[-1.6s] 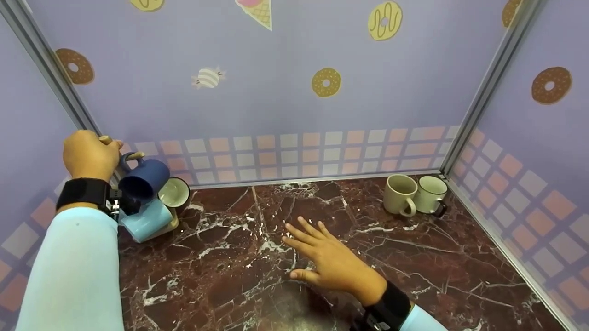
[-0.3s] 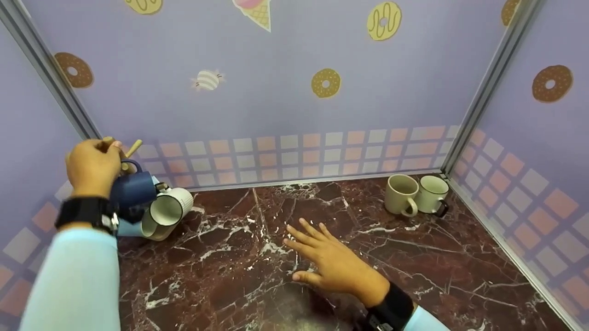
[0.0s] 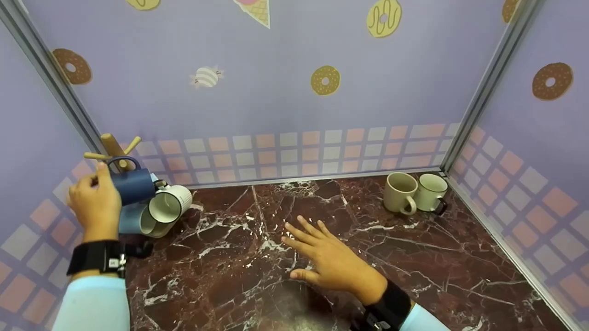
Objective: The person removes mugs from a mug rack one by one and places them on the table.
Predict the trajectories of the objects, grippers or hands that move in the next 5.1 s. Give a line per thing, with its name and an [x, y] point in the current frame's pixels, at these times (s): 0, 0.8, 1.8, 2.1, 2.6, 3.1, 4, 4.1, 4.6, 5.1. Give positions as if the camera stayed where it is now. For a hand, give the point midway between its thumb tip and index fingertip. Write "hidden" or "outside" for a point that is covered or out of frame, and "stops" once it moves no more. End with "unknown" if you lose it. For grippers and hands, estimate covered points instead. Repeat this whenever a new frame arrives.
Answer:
dark blue mug: [132, 184] [133, 184] [139, 180] [179, 178] [253, 195] [276, 215] [289, 233] [289, 233] [289, 232] [314, 203]
left hand: [97, 164] [106, 172] [118, 165] [165, 162] [248, 178] [278, 197] [299, 226] [299, 228] [298, 224] [288, 215]
right hand: [281, 251] [281, 253] [281, 252] [281, 252] [287, 245] [301, 222] [304, 236] [304, 238] [305, 237] [327, 210]

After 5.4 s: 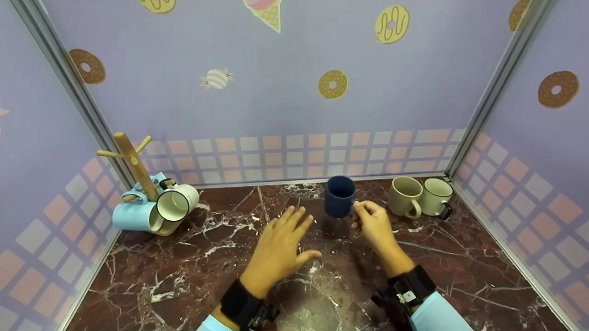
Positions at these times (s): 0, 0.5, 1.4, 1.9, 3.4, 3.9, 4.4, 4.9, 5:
dark blue mug: [340, 197] [363, 195] [373, 196] stops
left hand: [313, 231] [331, 250] [342, 267] [342, 269] [333, 262] [322, 249] [290, 214] [247, 196] [243, 195]
right hand: [350, 204] [370, 202] [378, 204] [377, 205] [385, 194] [367, 189] [342, 196] [318, 201] [314, 205]

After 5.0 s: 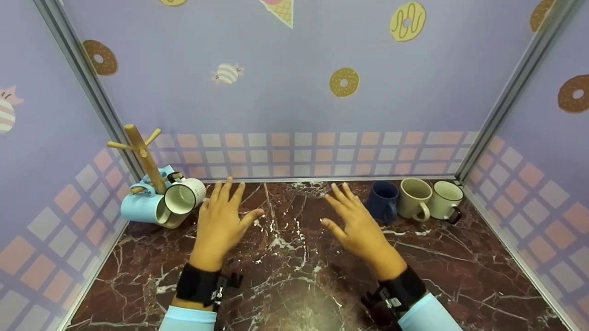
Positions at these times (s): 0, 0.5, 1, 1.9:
left hand: [250, 191] [219, 179] [165, 153] [141, 130]

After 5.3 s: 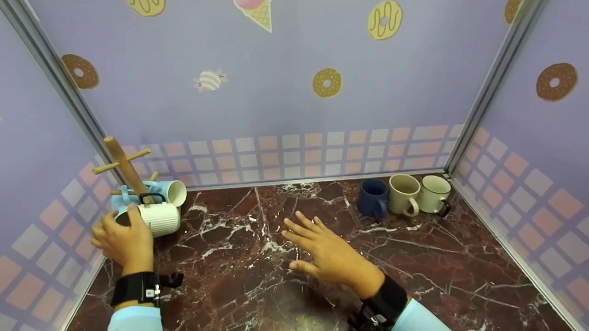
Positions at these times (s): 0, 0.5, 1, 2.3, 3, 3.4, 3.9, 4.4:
white ribbed mug with black handle: [157, 218] [157, 217] [157, 218] [147, 220] [180, 202] [228, 198] [269, 211] [283, 224]
left hand: [121, 202] [132, 212] [134, 213] [129, 212] [169, 190] [221, 185] [267, 200] [284, 217]

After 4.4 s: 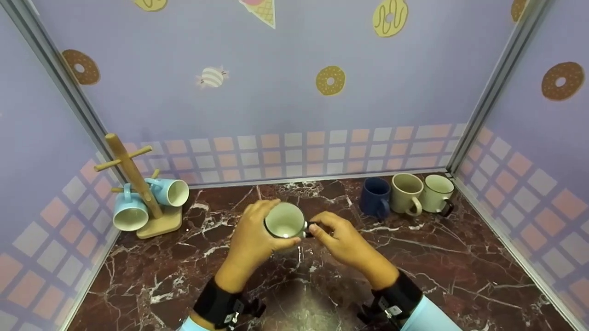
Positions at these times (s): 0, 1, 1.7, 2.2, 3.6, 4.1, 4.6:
white ribbed mug with black handle: [286, 223] [293, 225] [326, 202] [341, 198] stops
left hand: [287, 216] [293, 217] [305, 226] [321, 246] unknown
right hand: [305, 223] [311, 229] [336, 208] [348, 205] [348, 203] [349, 203] [354, 198]

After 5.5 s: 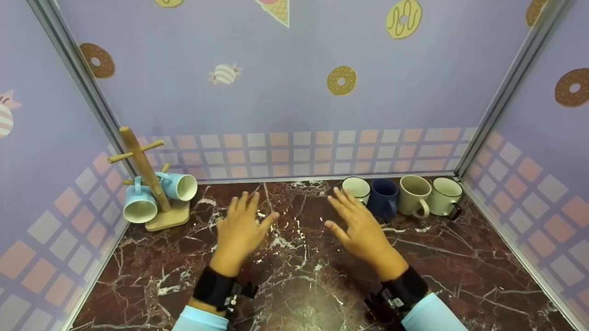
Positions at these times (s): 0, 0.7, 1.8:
left hand: [264, 197] [199, 169] [132, 127]
right hand: [324, 205] [304, 226] [297, 234]

